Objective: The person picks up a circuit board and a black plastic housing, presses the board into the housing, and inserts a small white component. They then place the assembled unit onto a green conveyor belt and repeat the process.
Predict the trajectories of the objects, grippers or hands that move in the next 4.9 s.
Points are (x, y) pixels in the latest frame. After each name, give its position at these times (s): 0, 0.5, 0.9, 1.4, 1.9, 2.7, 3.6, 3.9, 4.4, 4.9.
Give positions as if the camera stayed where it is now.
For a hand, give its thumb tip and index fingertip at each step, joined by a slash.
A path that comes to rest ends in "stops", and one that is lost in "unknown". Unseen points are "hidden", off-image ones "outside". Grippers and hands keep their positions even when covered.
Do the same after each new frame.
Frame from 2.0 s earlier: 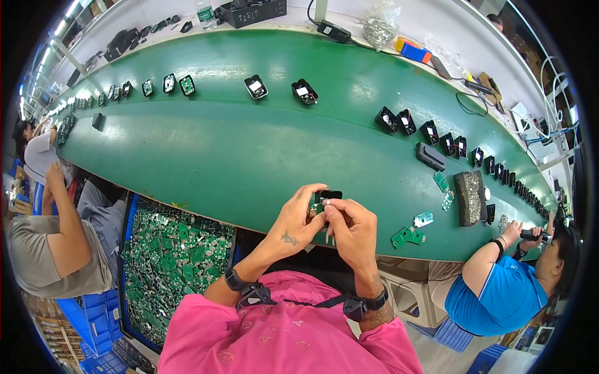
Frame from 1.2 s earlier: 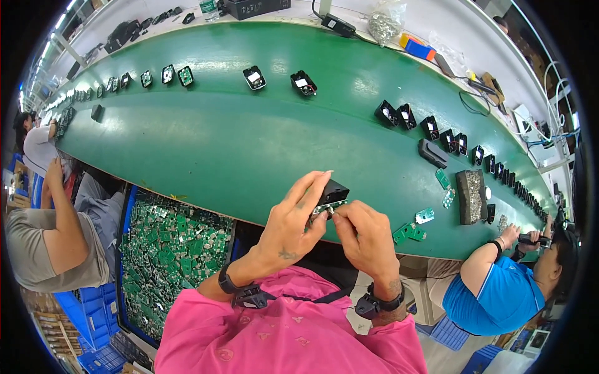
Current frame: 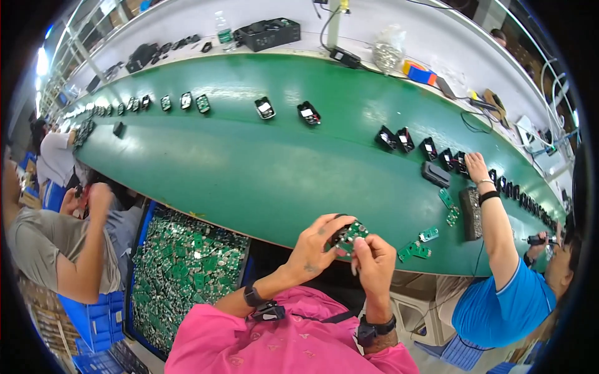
black plastic housing: (343, 234) (353, 235) (350, 228) (340, 220) (329, 209) (223, 100) stops
green circuit board: (351, 237) (353, 239) (348, 230) (339, 222) (328, 210) (223, 99) stops
black plastic housing: (265, 108) (265, 108) (265, 108) (265, 108) (265, 108) (265, 108) (349, 224) (359, 229) (359, 233) (358, 226)
green circuit board: (407, 252) (407, 252) (407, 252) (407, 252) (407, 252) (410, 248) (352, 246) (352, 245) (347, 239) (363, 233)
left hand: (340, 248)/(351, 219) (341, 242)/(350, 217) (340, 231)/(343, 211) (334, 222)/(340, 206) (321, 212)/(325, 193) (247, 114)/(236, 93) (344, 250)/(338, 210) (350, 261)/(347, 215) (348, 249)/(360, 225) (351, 241)/(360, 217)
right hand: (354, 243)/(354, 255) (357, 236)/(359, 245) (354, 230)/(355, 223) (348, 219)/(347, 207) (331, 205)/(334, 189) (409, 257)/(421, 255) (366, 251)/(363, 240) (365, 247)/(367, 232) (358, 248)/(360, 238) (366, 244)/(367, 243)

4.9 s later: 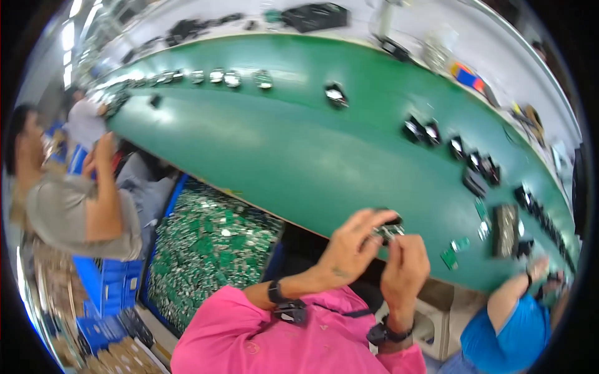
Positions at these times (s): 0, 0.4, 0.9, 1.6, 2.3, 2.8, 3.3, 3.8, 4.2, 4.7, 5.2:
black plastic housing: (387, 223) (395, 223) (390, 223) (384, 228) (384, 250) (380, 258) (377, 254) (289, 114) (286, 83) stops
green circuit board: (389, 231) (390, 236) (392, 236) (383, 239) (382, 258) (379, 259) (376, 255) (289, 114) (286, 82) stops
black plastic housing: (336, 95) (336, 95) (336, 95) (336, 95) (336, 95) (336, 95) (336, 95) (336, 95) (336, 95) (325, 91) (397, 176)
green circuit board: (449, 259) (449, 259) (449, 259) (449, 259) (449, 259) (449, 259) (449, 259) (449, 259) (449, 259) (447, 273) (434, 253)
left hand: (376, 237)/(389, 213) (376, 242)/(394, 212) (371, 242)/(396, 217) (376, 249)/(388, 210) (380, 248)/(397, 229) (366, 264)/(384, 240) (368, 249)/(376, 231) (285, 109)/(286, 101) (272, 77)/(262, 66) (323, 101)/(312, 76) (375, 199)/(382, 150)
right hand: (391, 243)/(393, 242) (393, 246)/(395, 247) (389, 246)/(392, 247) (394, 238)/(395, 242) (391, 254)/(392, 264) (383, 256)/(387, 264) (381, 249)/(387, 231) (437, 235)/(381, 240) (427, 256)/(419, 253) (447, 275)/(453, 279) (437, 258)/(443, 259)

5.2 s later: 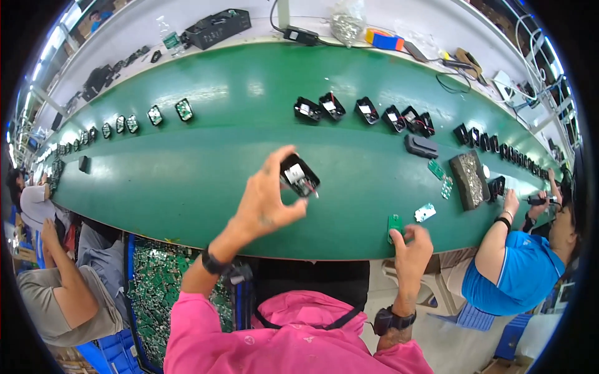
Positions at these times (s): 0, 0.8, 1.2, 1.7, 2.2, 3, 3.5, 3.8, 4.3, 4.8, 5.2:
black plastic housing: (299, 176) (328, 255) (341, 256) (355, 266) (360, 268) (366, 256) (378, 258) (381, 259) (385, 255) (373, 247) (382, 251)
green circuit board: (395, 227) (391, 238) (392, 269) (356, 271) (355, 263) (360, 260) (377, 263) (383, 263) (376, 258) (369, 255) (383, 256)
left hand: (302, 200)/(291, 147) (322, 274)/(332, 229) (334, 277)/(342, 229) (341, 284)/(350, 233) (349, 269)/(357, 240) (351, 265)/(356, 237) (352, 266)/(369, 236) (353, 268)/(375, 238) (354, 269)/(385, 238) (355, 260)/(355, 221) (364, 265)/(367, 227)
right hand: (399, 232)/(406, 231) (405, 255)/(394, 231) (398, 271)/(395, 264) (368, 265)/(370, 256) (369, 259)/(371, 252) (360, 268)/(359, 263) (367, 272)/(370, 270) (372, 273)/(375, 270) (376, 272)/(374, 269) (381, 250)/(382, 255) (377, 256)/(377, 257)

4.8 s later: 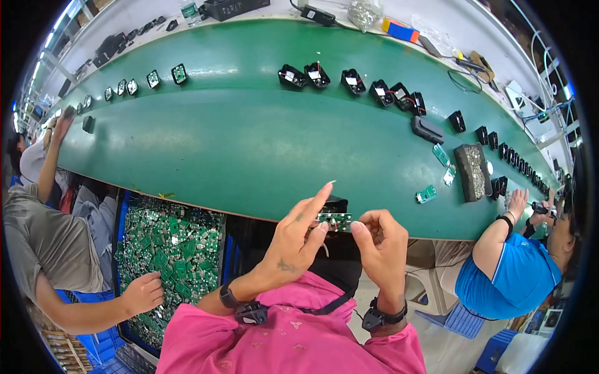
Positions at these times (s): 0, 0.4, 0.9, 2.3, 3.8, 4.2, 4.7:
black plastic housing: (334, 210) (342, 218) (352, 221) (354, 214) (232, 68) stops
green circuit board: (333, 222) (347, 225) (348, 238) (352, 216) (232, 67) stops
black plastic housing: (292, 78) (292, 78) (292, 78) (292, 78) (282, 77) (329, 131) (335, 155)
green circuit board: (426, 194) (426, 194) (426, 194) (426, 194) (428, 195) (437, 211) (423, 201)
left hand: (325, 230)/(328, 187) (335, 238)/(341, 196) (338, 229)/(356, 202) (344, 215)/(349, 196) (293, 86)/(267, 63) (337, 149)/(321, 113) (341, 173)/(316, 122)
right hand: (356, 224)/(357, 230) (349, 229)/(350, 231) (352, 235)/(355, 242) (356, 215)/(361, 212) (419, 203)/(435, 191) (449, 213)/(438, 213) (388, 188)/(393, 186)

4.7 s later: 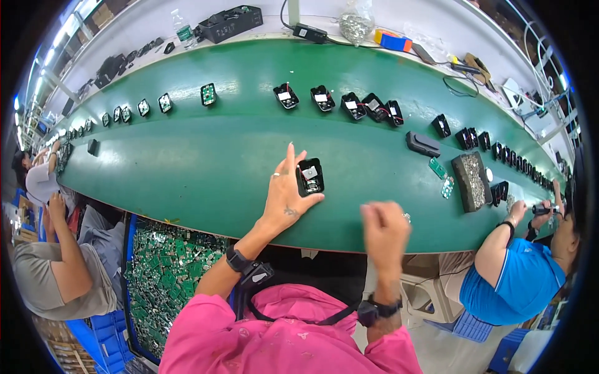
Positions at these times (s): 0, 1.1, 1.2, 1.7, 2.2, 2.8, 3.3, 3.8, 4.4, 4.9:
black plastic housing: (310, 177) (361, 226) (362, 230) (368, 245) (366, 258) (370, 252) (372, 246) (376, 241) (384, 238) (388, 238)
green circuit board: (406, 219) (405, 243) (409, 245) (381, 260) (368, 261) (367, 253) (369, 252) (372, 251) (379, 247) (383, 247)
left hand: (320, 195)/(290, 144) (356, 241)/(352, 201) (358, 244)/(353, 203) (359, 262)/(368, 217) (364, 282)/(369, 234) (354, 261)/(369, 233) (356, 262)/(363, 231) (356, 256)/(367, 222) (364, 256)/(370, 217) (367, 255)/(376, 217)
right hand: (369, 206)/(375, 205) (402, 251)/(397, 258) (400, 251)/(391, 260) (383, 270)/(388, 283) (373, 271)/(385, 276) (372, 256)/(381, 253) (364, 256)/(368, 252) (375, 259)/(378, 258) (378, 257)/(376, 254) (379, 257)/(382, 257)

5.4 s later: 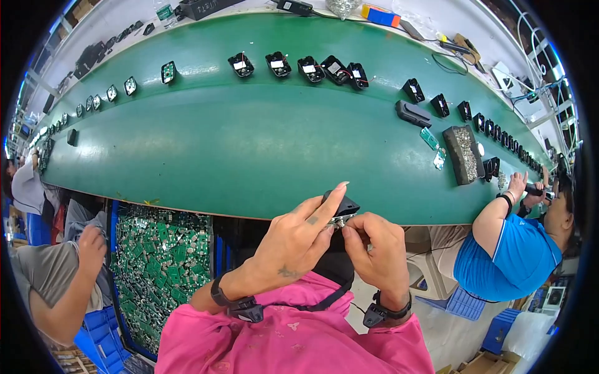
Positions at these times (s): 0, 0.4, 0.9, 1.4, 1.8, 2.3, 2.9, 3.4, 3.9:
black plastic housing: (342, 205) (338, 197) (333, 207) (334, 218) (335, 202) (330, 189) (316, 165) (287, 123) (180, 65)
green circuit board: (341, 221) (345, 209) (335, 219) (339, 231) (333, 214) (329, 196) (316, 166) (288, 124) (180, 64)
left hand: (326, 229)/(341, 183) (327, 225)/(338, 182) (338, 232)/(343, 189) (341, 225)/(355, 190) (325, 213)/(338, 174) (322, 200)/(327, 180) (311, 182)/(317, 166) (295, 162)/(297, 143) (177, 73)/(174, 69)
right hand: (346, 230)/(351, 230) (342, 221)/(346, 220) (352, 221)/(355, 216) (361, 215)/(360, 226) (343, 209)/(346, 220) (332, 199)/(343, 213) (325, 185)/(328, 162) (307, 158)/(306, 137) (348, 147)/(354, 139)

